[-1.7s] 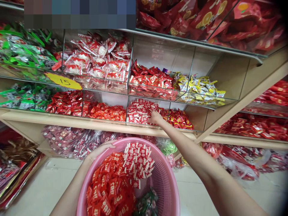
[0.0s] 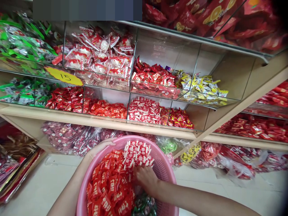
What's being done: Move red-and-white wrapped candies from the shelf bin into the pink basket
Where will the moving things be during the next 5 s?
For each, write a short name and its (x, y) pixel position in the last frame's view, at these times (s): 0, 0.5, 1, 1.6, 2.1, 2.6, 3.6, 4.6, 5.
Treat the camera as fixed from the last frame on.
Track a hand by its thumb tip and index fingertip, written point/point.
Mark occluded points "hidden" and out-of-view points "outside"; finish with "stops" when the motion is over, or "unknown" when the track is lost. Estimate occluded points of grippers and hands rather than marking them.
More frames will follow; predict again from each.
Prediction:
pink plastic basket: (128, 185) (128, 171) (129, 163) (130, 162) (130, 162) (128, 163) (129, 168) (128, 185) (127, 186)
red-and-white wrapped candy: hidden hidden hidden hidden hidden hidden hidden (142, 114) (146, 126)
right hand: (138, 178)/(137, 175) (145, 98)/(145, 100) (140, 96)/(142, 97) (139, 102)/(139, 102) (135, 103)/(137, 103) (139, 109)/(138, 111) (144, 109)/(146, 109) (141, 121)/(142, 117) (149, 132)/(149, 128)

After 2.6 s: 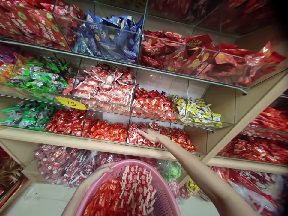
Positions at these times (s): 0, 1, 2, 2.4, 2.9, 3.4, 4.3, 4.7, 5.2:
pink plastic basket: (127, 197) (128, 205) outside outside outside outside outside outside outside
red-and-white wrapped candy: hidden hidden (142, 136) (147, 151) (148, 211) (149, 203) hidden hidden hidden
red-and-white wrapped candy: hidden hidden hidden hidden hidden hidden hidden (148, 131) (148, 202)
right hand: (139, 131)/(139, 132) (145, 131)/(146, 130) (141, 143)/(142, 139) (150, 158)/(150, 153) outside outside/(151, 213) (152, 138)/(150, 137) (149, 135)/(150, 134) (152, 210)/(150, 204)

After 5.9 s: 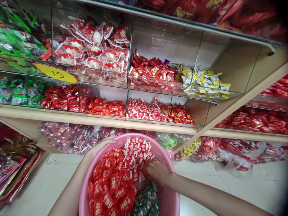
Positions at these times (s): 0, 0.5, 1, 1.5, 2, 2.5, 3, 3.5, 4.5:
red-and-white wrapped candy: hidden hidden hidden (144, 109) (147, 163) (143, 166) hidden hidden hidden
red-and-white wrapped candy: hidden hidden hidden hidden hidden hidden hidden (142, 113) (145, 163)
right hand: (148, 173)/(146, 172) (148, 112)/(148, 113) (142, 113)/(143, 112) (144, 112)/(144, 109) (152, 172)/(151, 172) (148, 169)/(146, 169) (145, 114)/(145, 114) (140, 118)/(142, 116) (149, 170)/(149, 170)

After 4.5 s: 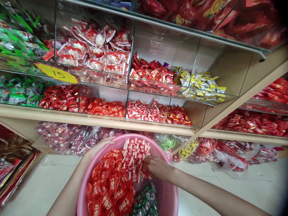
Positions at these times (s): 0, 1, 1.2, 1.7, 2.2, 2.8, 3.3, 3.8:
red-and-white wrapped candy: hidden hidden hidden (143, 106) (136, 172) (131, 170) hidden hidden
right hand: (148, 170)/(148, 171) (148, 126)/(147, 127) (146, 109)/(146, 109) (143, 107)/(143, 107) (139, 174)/(139, 176) (134, 174)/(133, 174) (137, 149)/(141, 149) (155, 116)/(152, 116)

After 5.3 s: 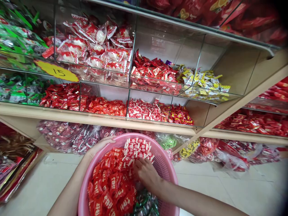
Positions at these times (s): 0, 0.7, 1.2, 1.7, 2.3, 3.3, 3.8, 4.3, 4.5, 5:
pink plastic basket: (129, 183) (128, 178) (127, 181) (128, 184) (129, 183) (128, 176) (128, 179) (128, 182) stops
red-and-white wrapped candy: hidden hidden (156, 107) (158, 122) (141, 164) hidden hidden hidden hidden hidden
red-and-white wrapped candy: hidden hidden hidden hidden hidden hidden (155, 105) (143, 159) (139, 162) (139, 161)
right hand: (137, 171)/(136, 171) (159, 111)/(161, 112) (157, 110)/(158, 111) (161, 123)/(162, 127) (142, 169)/(145, 170) (155, 110)/(155, 110) (155, 107)/(156, 108) (146, 166)/(147, 167) (142, 168)/(143, 168) (140, 166)/(141, 166)

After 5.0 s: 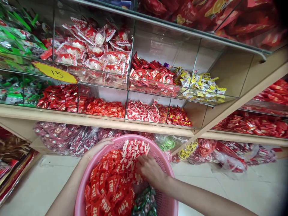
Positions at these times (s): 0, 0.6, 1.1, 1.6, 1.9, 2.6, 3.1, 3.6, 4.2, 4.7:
red-and-white wrapped candy: hidden hidden (154, 116) (150, 163) (148, 165) (151, 171) hidden hidden hidden hidden
red-and-white wrapped candy: hidden hidden hidden hidden hidden hidden hidden (152, 109) (155, 119) (149, 163)
right hand: (139, 168)/(140, 167) (152, 115)/(155, 113) (154, 116)/(156, 116) (156, 166)/(156, 170) (158, 171)/(154, 171) (155, 178)/(154, 180) (157, 129)/(156, 131) (153, 114)/(153, 114) (155, 120)/(158, 123) (152, 169)/(154, 170)

